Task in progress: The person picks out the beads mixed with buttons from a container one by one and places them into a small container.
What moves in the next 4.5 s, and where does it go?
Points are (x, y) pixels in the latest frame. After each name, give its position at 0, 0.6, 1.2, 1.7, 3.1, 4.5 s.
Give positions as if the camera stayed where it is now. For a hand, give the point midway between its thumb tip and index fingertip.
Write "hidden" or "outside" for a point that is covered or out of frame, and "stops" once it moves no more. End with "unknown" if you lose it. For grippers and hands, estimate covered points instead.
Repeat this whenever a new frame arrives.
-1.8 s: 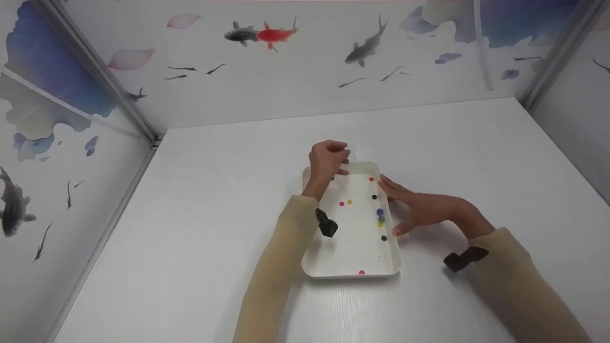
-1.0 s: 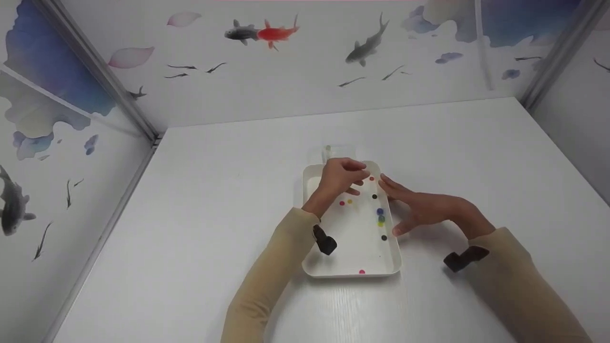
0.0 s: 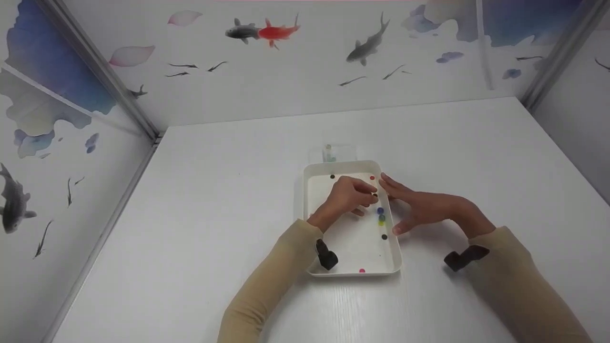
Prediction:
left hand: (380, 196) (383, 203) (383, 205) (385, 209) (378, 198) (360, 176)

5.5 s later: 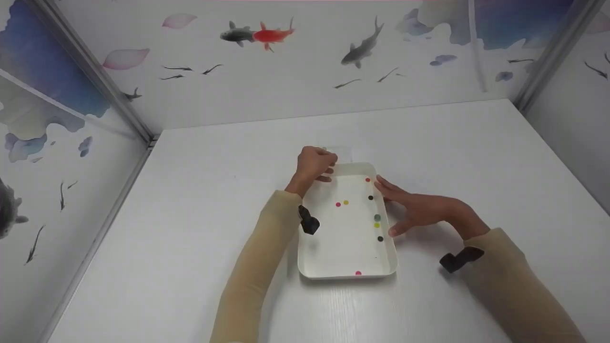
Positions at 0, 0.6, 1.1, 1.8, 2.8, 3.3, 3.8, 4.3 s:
blue glass bead: hidden hidden (331, 144) (328, 144) (343, 161) stops
left hand: (339, 159) (337, 149) (336, 145) (333, 144) (342, 147) (357, 159) (360, 168) (367, 181)

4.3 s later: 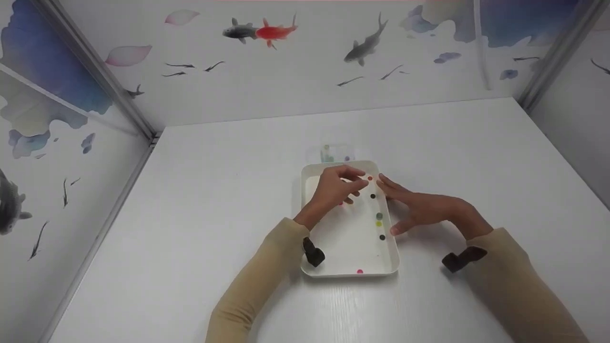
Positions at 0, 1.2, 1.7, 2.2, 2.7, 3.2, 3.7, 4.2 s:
left hand: (369, 179) (385, 206) (386, 214) (384, 219) (383, 220) (383, 219) (383, 214) (382, 203)

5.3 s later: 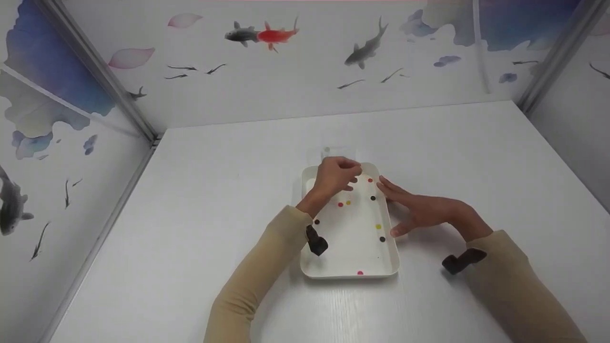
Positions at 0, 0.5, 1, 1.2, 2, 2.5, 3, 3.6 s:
left hand: (365, 169) (359, 158) (348, 149) (344, 146) (342, 142) (340, 143) stops

